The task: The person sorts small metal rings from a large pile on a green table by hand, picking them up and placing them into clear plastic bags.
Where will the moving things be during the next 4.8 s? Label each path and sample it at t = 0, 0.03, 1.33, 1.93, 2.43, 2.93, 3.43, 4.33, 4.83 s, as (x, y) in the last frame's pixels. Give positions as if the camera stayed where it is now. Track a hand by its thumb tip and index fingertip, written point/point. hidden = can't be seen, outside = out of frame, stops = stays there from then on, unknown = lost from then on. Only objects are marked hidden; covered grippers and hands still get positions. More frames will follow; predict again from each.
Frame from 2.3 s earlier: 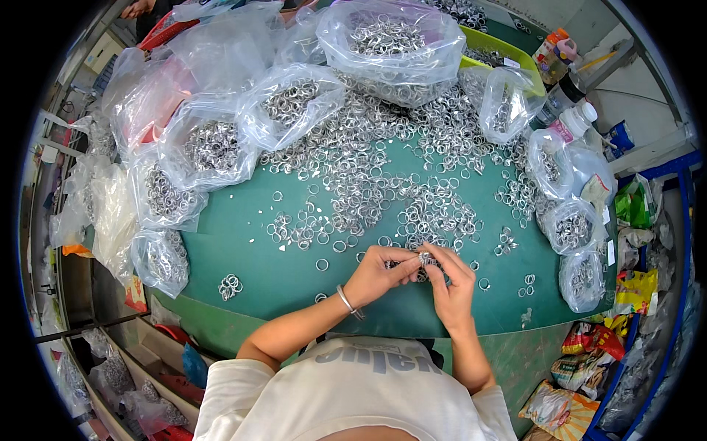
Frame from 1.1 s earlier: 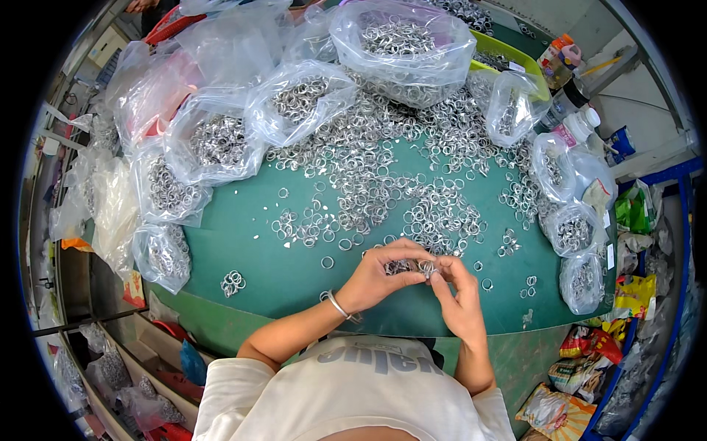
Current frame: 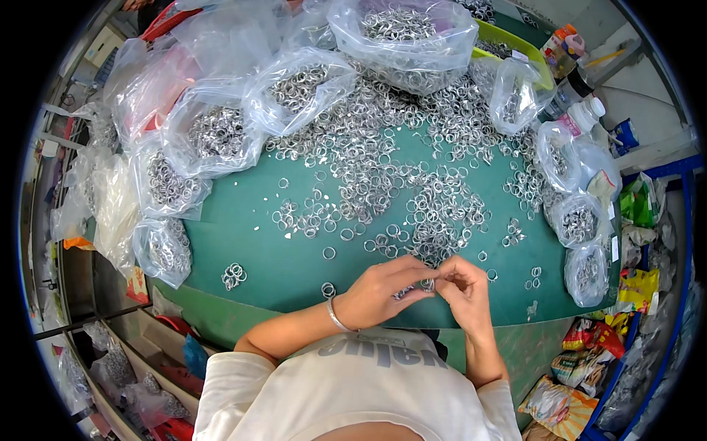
handful of metal rings: (405, 291) (405, 291) (395, 296) (394, 269) (397, 270) (421, 278) (421, 282) (415, 287) (411, 288)
single metal ring: (429, 284) (428, 284) (418, 295) (600, 292) hidden hidden hidden hidden hidden
small bunch of metal rings: (513, 233) (513, 233) (513, 233) (513, 233) (513, 233) (513, 233) (510, 237) (523, 231) (532, 251)
left hand: (424, 296)/(438, 273) (424, 297)/(438, 274) (414, 307)/(428, 283) (415, 280)/(425, 263) (406, 251)/(415, 254) (432, 251)/(439, 265) (434, 257)/(439, 271) (428, 263)/(432, 277) (424, 263)/(426, 279)
right hand: (433, 281)/(435, 280) (433, 281)/(435, 280) (423, 292)/(419, 296) (601, 291)/(597, 292) (610, 268)/(613, 267) (503, 246)/(512, 219) (499, 249)/(510, 229) (515, 223)/(513, 223) (536, 234)/(528, 229)

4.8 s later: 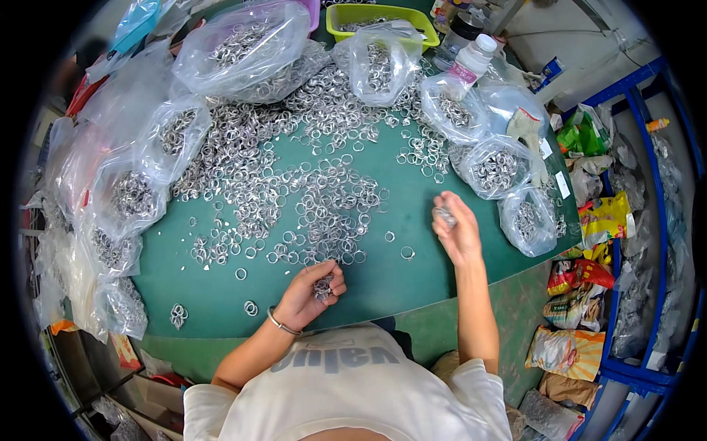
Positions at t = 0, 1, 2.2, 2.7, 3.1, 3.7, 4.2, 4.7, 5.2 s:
clear plastic bag of metal rings: (131, 195) (131, 195) (131, 195) (131, 195) (131, 195) (131, 195) (145, 184) (128, 174) (145, 189)
handful of metal rings: (323, 288) (321, 292) (255, 303) (260, 293) (182, 279) hidden hidden hidden hidden
small bunch of metal rings: (445, 216) (403, 250) (429, 242) (528, 164) (490, 174) hidden hidden hidden hidden
left hand: (329, 260)/(335, 275) (328, 265)/(340, 272) (251, 279)/(262, 277) (257, 271)/(268, 267) (164, 268)/(173, 251) (138, 171)/(126, 167) (138, 210)/(124, 215) (107, 196)/(103, 192) (125, 163)/(119, 152)
right hand: (450, 196)/(440, 194) (403, 223)/(393, 235) (437, 216)/(426, 212) (540, 155)/(535, 150) (486, 164)/(495, 151) (362, 246)/(357, 236) (216, 229)/(221, 217) (145, 165)/(155, 180) (174, 195)/(182, 197)

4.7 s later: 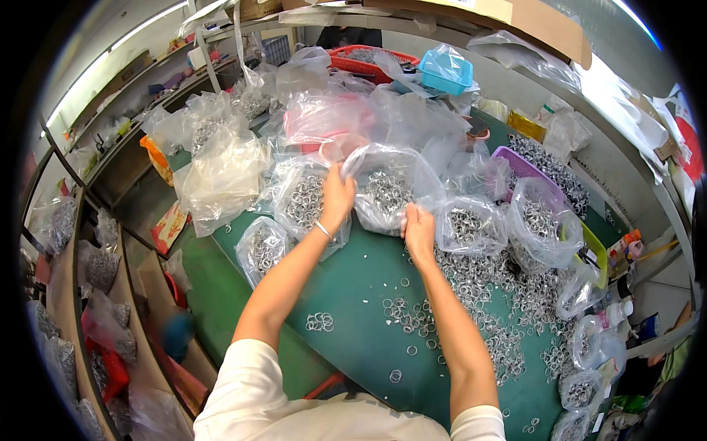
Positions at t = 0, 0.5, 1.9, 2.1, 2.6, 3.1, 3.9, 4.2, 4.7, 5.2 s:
clear plastic bag of metal rings: (389, 191) (387, 215) stops
small cluster of metal rings: (319, 322) (319, 322) (319, 322) (319, 322) (319, 322) (313, 320) (258, 240) hidden hidden hidden
left hand: (348, 176)/(345, 166) (393, 180)/(386, 162) (380, 206)/(398, 195) (381, 205)/(397, 196) (323, 324)/(311, 295) (287, 331)/(277, 316) (241, 232)/(246, 226) (272, 247)/(273, 237) (404, 359)/(415, 348) (396, 390)/(406, 375)
right hand: (408, 203)/(400, 220) (400, 244)/(399, 249) (416, 213)/(413, 195) (403, 236)/(397, 219) (404, 388)/(403, 374) (309, 329)/(314, 307) (274, 231)/(265, 222) (392, 339)/(391, 325) (412, 380)/(418, 375) (415, 382)/(421, 372)

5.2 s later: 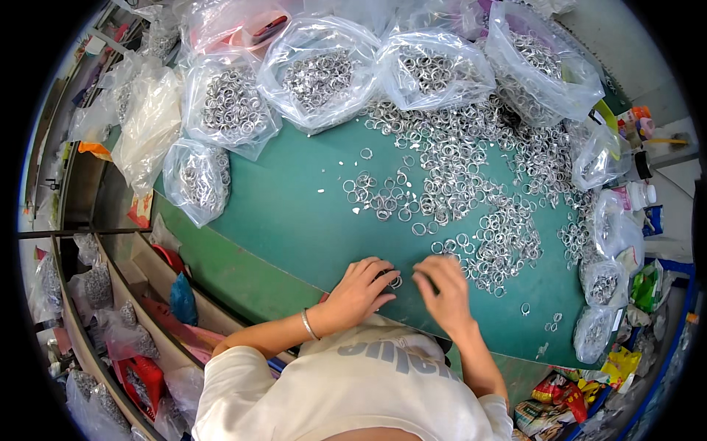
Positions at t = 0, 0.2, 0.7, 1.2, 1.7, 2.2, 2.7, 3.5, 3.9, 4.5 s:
left hand: (390, 295)/(398, 275) (397, 273)/(405, 252) (397, 229)/(398, 220) (390, 273)/(398, 258) (420, 210)/(438, 184) (403, 180)/(408, 169) (414, 184)/(423, 160) (432, 216)/(448, 192) (474, 195)/(483, 179) (460, 194)/(473, 181)
right hand: (411, 283)/(414, 269) (416, 246)/(418, 236) (403, 271)/(407, 255) (431, 248)/(437, 227) (446, 221)/(458, 192) (500, 238)/(503, 229) (444, 256)/(460, 224) (467, 254)/(477, 228) (499, 190)/(505, 176) (461, 252)/(466, 238)

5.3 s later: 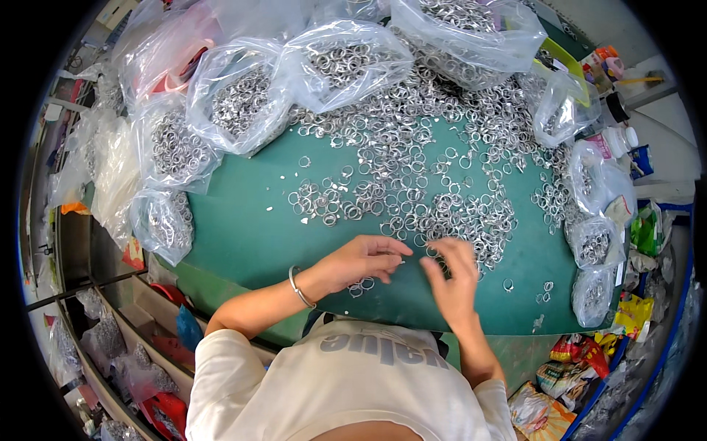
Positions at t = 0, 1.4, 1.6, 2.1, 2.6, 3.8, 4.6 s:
left hand: (396, 260)/(410, 251) (388, 221)/(392, 221) (381, 220)/(384, 219) (377, 217)/(380, 204) (422, 201)/(433, 184) (411, 259)/(428, 236) (443, 226)/(455, 238)
right hand: (420, 263)/(431, 243) (425, 256)/(448, 223) (421, 243)/(434, 212) (420, 271)/(436, 239) (477, 230)/(496, 206) (466, 229)/(466, 213) (479, 228)/(480, 212)

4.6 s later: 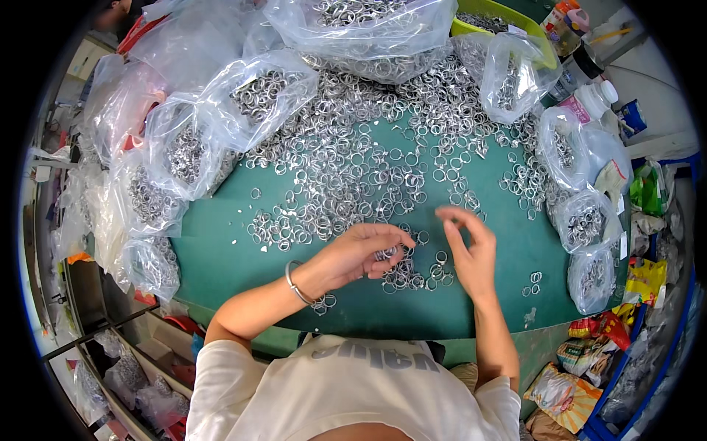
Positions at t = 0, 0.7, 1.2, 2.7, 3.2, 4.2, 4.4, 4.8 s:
handful of picked metal rings: (384, 254) hidden hidden (375, 224) (357, 217) (369, 288) (368, 303) (365, 332)
left hand: (394, 236)/(411, 245) (409, 213)/(416, 199) (399, 212)/(403, 205) (372, 221)/(389, 213) (359, 215)/(380, 204) (381, 262)/(399, 274) (378, 274)/(399, 290) (386, 311)/(387, 332)
right hand: (439, 230)/(438, 212) (443, 233)/(447, 213) (436, 233)/(434, 225) (411, 220)/(406, 200) (424, 187)/(422, 185) (415, 265)/(406, 252) (375, 314)/(363, 306) (378, 275)/(369, 244)

